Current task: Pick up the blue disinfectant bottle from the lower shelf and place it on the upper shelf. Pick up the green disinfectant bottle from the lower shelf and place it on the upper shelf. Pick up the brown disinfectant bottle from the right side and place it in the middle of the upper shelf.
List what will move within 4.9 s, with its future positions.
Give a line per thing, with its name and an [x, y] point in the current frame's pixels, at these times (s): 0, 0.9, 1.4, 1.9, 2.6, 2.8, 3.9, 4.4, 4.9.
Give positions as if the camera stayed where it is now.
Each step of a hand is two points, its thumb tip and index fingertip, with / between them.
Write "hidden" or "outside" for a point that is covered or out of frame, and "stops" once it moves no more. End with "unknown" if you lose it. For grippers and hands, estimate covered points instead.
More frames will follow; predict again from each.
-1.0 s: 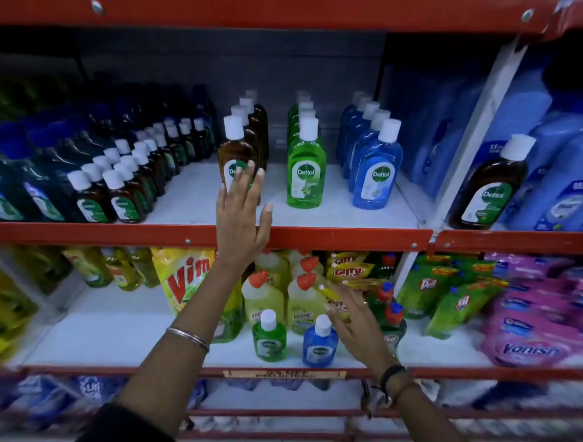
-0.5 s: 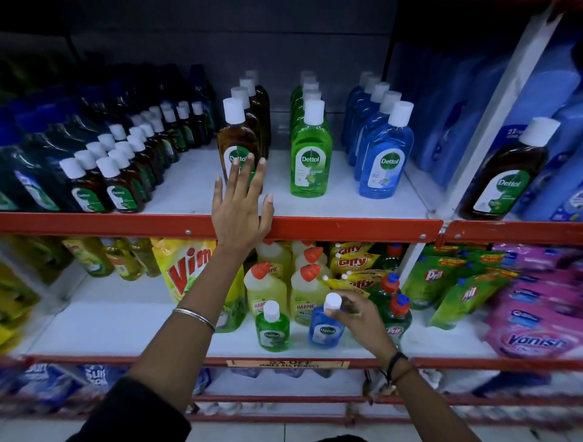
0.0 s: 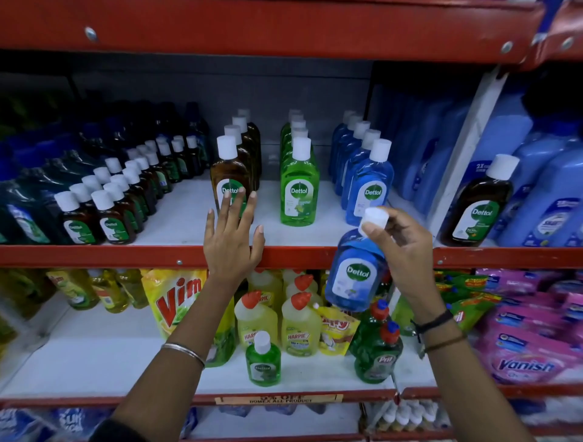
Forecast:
blue Dettol bottle: [357, 263] [374, 203] stops
green Dettol bottle: [263, 361] [263, 361] [263, 361] [260, 359] [301, 270] [316, 212] [302, 204] stops
brown Dettol bottle: [478, 206] [478, 206] [478, 206] [478, 206] [478, 206] [478, 206] [478, 206] [477, 208] [490, 202]
left hand: [258, 225]/[250, 193] [256, 225]/[249, 193] [238, 241]/[229, 210] [247, 227]/[241, 199] [248, 227]/[241, 198] [247, 228]/[241, 199] [247, 227]/[240, 201] stops
right hand: [366, 222]/[369, 210] [380, 164]/[384, 156] [327, 274]/[329, 256] [253, 356]/[258, 334] [313, 239]/[316, 222] [330, 173]/[333, 161] [457, 151]/[461, 145] [487, 170]/[507, 155] [496, 146]/[528, 134]

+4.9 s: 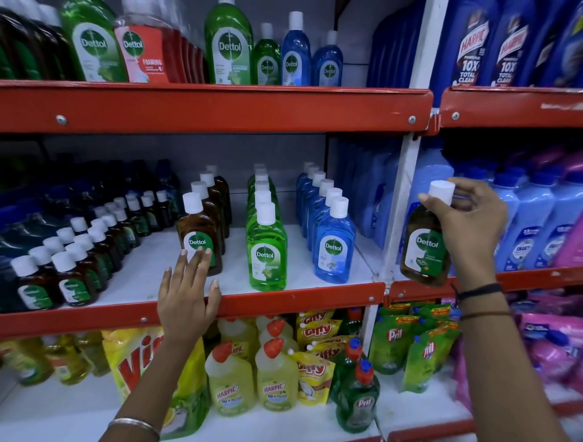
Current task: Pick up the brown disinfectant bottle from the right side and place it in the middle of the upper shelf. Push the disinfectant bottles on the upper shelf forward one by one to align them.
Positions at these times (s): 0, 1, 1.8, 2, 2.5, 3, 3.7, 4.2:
brown Dettol bottle: [428, 238] [192, 248] [186, 257] [187, 256] stops
left hand: [213, 280]/[204, 252] [162, 280]/[155, 252] [141, 260]/[147, 237] [134, 256]/[161, 236] [150, 267]/[159, 245] [234, 244]/[246, 229] [269, 259]/[266, 240] [324, 231]/[322, 217]
right hand: [422, 192]/[445, 181] [171, 211]/[190, 196] [201, 244]/[199, 239] [207, 244]/[197, 237] [227, 254]/[229, 234] [303, 246]/[285, 236] [334, 251]/[319, 236] [369, 243]/[357, 227]

